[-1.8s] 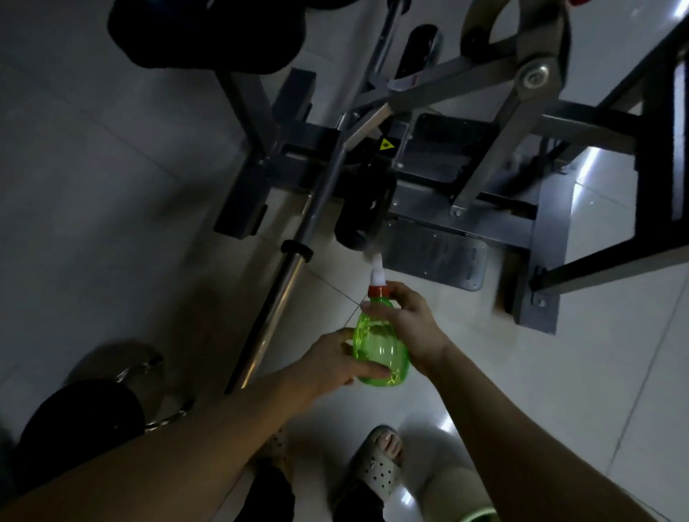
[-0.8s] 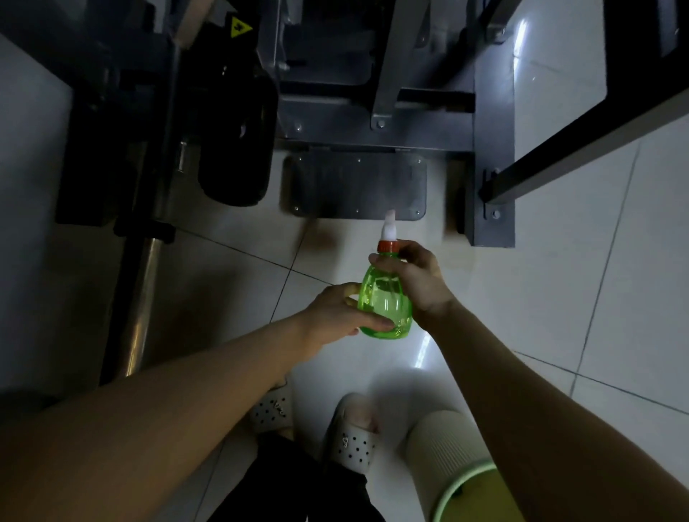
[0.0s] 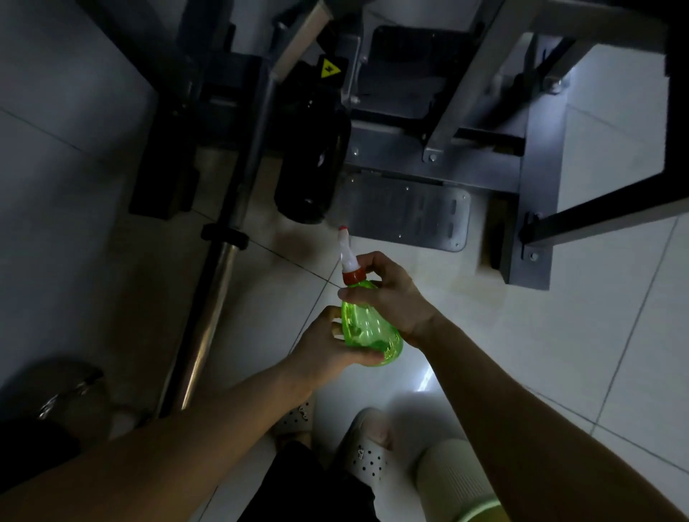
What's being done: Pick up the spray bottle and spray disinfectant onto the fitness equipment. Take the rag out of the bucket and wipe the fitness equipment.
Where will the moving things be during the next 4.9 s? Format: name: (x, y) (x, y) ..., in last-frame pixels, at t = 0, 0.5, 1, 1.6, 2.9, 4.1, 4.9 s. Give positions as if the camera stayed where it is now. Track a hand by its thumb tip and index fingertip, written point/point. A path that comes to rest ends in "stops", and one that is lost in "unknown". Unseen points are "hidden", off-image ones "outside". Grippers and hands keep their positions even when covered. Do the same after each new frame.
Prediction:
green spray bottle: (367, 317) (344, 327) (344, 345) (307, 394) (211, 492) (366, 489) (368, 492)
left hand: (385, 362)/(364, 316) (357, 388)/(333, 341) (345, 428)/(318, 353) outside/(271, 412) outside/(137, 502) (403, 510)/(397, 521) outside
right hand: (339, 294)/(349, 269) (295, 304)/(305, 266) (283, 330)/(302, 282) (206, 434)/(242, 327) outside outside/(382, 519) outside

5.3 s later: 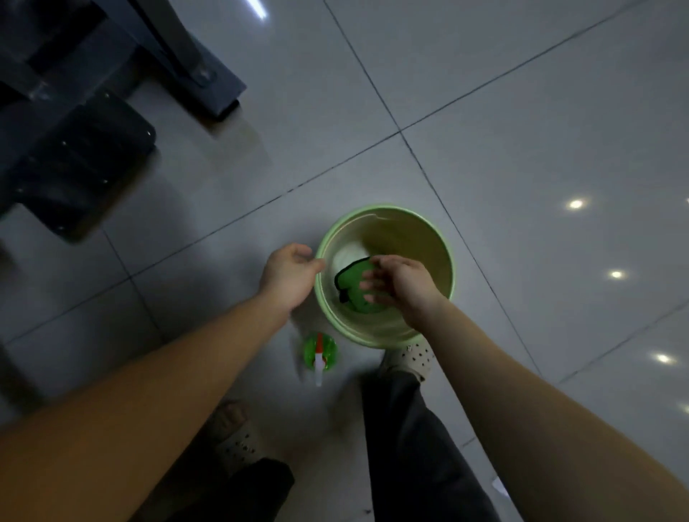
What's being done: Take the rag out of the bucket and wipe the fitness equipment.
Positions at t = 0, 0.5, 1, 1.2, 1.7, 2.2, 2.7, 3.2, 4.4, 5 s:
green and dark gray rag: (358, 285) (361, 276) (354, 280) (355, 274) (378, 236) hidden hidden hidden hidden hidden
left hand: (326, 261)/(317, 256) (337, 257)/(340, 244) (342, 241)/(342, 230) (345, 239)/(348, 227) (335, 237)/(319, 216) unknown
right hand: (384, 263)/(373, 265) (343, 280)/(363, 263) (355, 283)/(360, 279) (357, 271)/(361, 270) (381, 255)/(393, 263) unknown

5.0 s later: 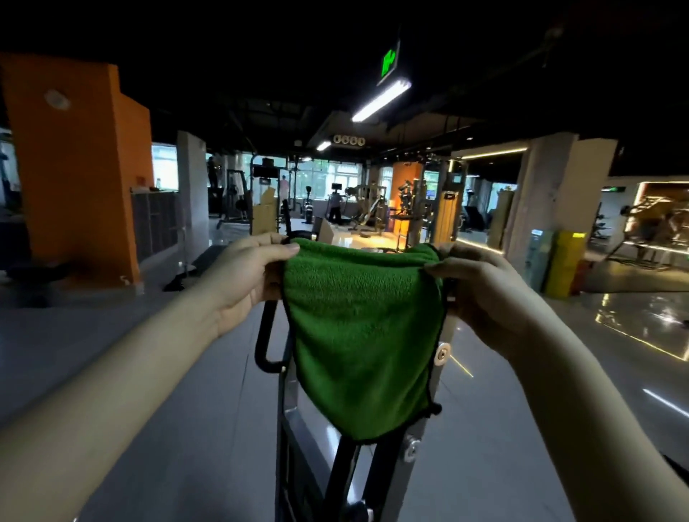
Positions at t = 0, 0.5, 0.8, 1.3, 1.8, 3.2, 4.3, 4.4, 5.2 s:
green and dark gray rag: (363, 334) (384, 316) (390, 340) (398, 340) (404, 343) (408, 339) (397, 341) (404, 339) (400, 346)
left hand: (298, 252)/(305, 250) (334, 267)/(324, 263) (440, 291)/(428, 279) (423, 262)/(406, 291) (430, 294)/(438, 272) (431, 292)/(409, 277) (422, 288)/(426, 292) (423, 286)/(415, 289) (391, 297)/(393, 302)
right hand: (426, 268)/(418, 262) (405, 243)/(398, 238) (428, 251)/(424, 242) (459, 256)/(447, 253) (460, 258)/(448, 255) (460, 263)/(447, 255) (458, 265)/(447, 258) stops

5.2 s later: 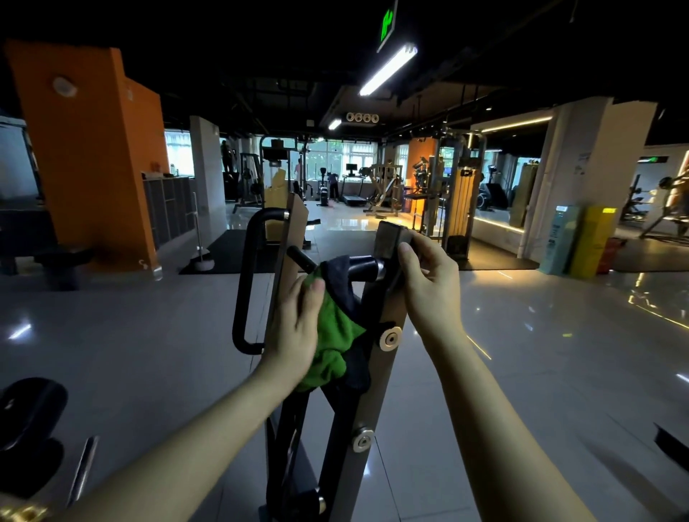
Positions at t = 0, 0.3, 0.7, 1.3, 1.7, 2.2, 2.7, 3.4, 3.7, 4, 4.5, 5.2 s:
green and dark gray rag: (334, 332) (325, 334) (323, 328) (233, 342) (252, 384) (268, 376) (251, 388) (254, 401) (249, 472) (238, 457) (240, 458) (367, 278)
left hand: (319, 277)/(333, 283) (341, 292)/(328, 254) (326, 258)/(316, 296) (272, 290)/(253, 297) (251, 325)/(228, 336) (266, 331)/(285, 342) (266, 352)/(275, 336) (264, 334)/(266, 354) (242, 401)/(262, 381) (209, 474)/(248, 428) (231, 406)/(241, 420) (288, 310)/(300, 294)
right hand: (404, 243)/(395, 232) (403, 243)/(394, 231) (393, 254)/(393, 232) (275, 323)/(283, 317) (298, 333)/(306, 354) (286, 347)/(289, 335) (252, 372)/(276, 331) (285, 397)/(292, 398) (299, 419)/(323, 400) (252, 482)/(264, 437) (268, 438)/(274, 435) (342, 274)/(352, 257)

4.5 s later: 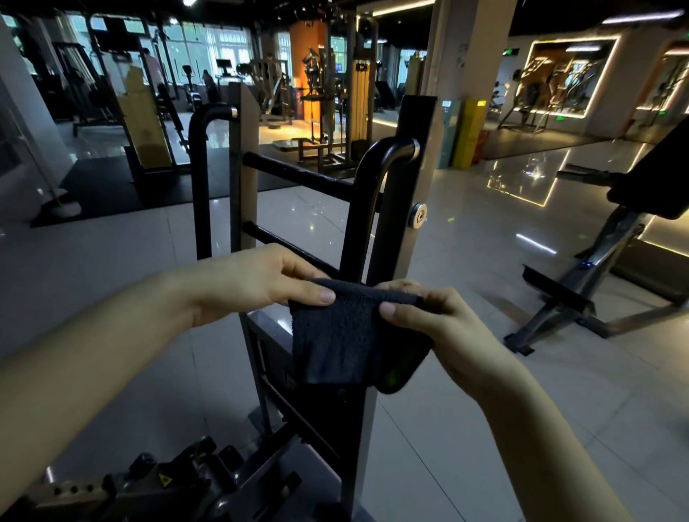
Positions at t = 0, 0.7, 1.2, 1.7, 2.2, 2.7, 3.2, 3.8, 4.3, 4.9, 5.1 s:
green and dark gray rag: (355, 334) (443, 146) (377, 191) (390, 269) (369, 274) (414, 208) (351, 274) (345, 258) (330, 224) (357, 176) (349, 193)
left hand: (330, 295)/(335, 307) (341, 200)/(345, 183) (320, 230)/(350, 194) (325, 241)/(350, 197) (334, 246)/(350, 193) (333, 243)/(352, 195) (311, 245)/(329, 210) (300, 248)/(317, 232) (340, 201)/(342, 171) (361, 165)/(366, 140) (354, 186)/(361, 159)
right hand: (384, 308)/(375, 309) (415, 146)/(420, 127) (365, 199)/(370, 190) (381, 247)/(381, 245) (376, 290)/(358, 250) (402, 206)/(407, 176) (341, 271)/(336, 252) (341, 258)/(336, 244) (374, 185)/(345, 181) (400, 197)/(382, 195) (397, 218)/(380, 225)

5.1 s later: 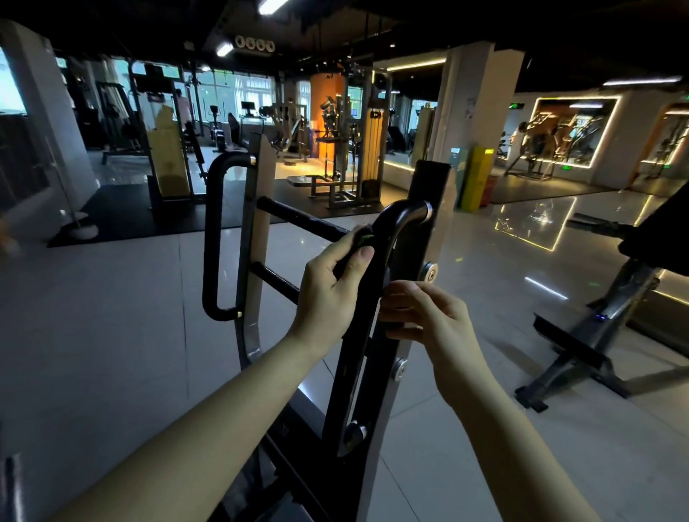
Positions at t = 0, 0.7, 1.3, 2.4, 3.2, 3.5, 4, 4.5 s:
green and dark gray rag: (360, 256) (318, 394) (329, 416) (335, 463) (374, 355) (360, 366) (367, 400) (343, 464)
left hand: (365, 249)/(373, 223) (326, 395)/(330, 369) (342, 438)/(339, 397) (352, 472)/(341, 454) (347, 315)/(344, 301) (347, 311)/(354, 307) (355, 320)/(359, 306) (358, 321)/(361, 305)
right hand: (407, 282)/(389, 287) (389, 301)/(379, 283) (399, 312)/(381, 294) (405, 325)/(381, 310) (388, 339)/(381, 333) (369, 360)/(359, 349) (381, 375)/(364, 370) (348, 449)/(340, 444)

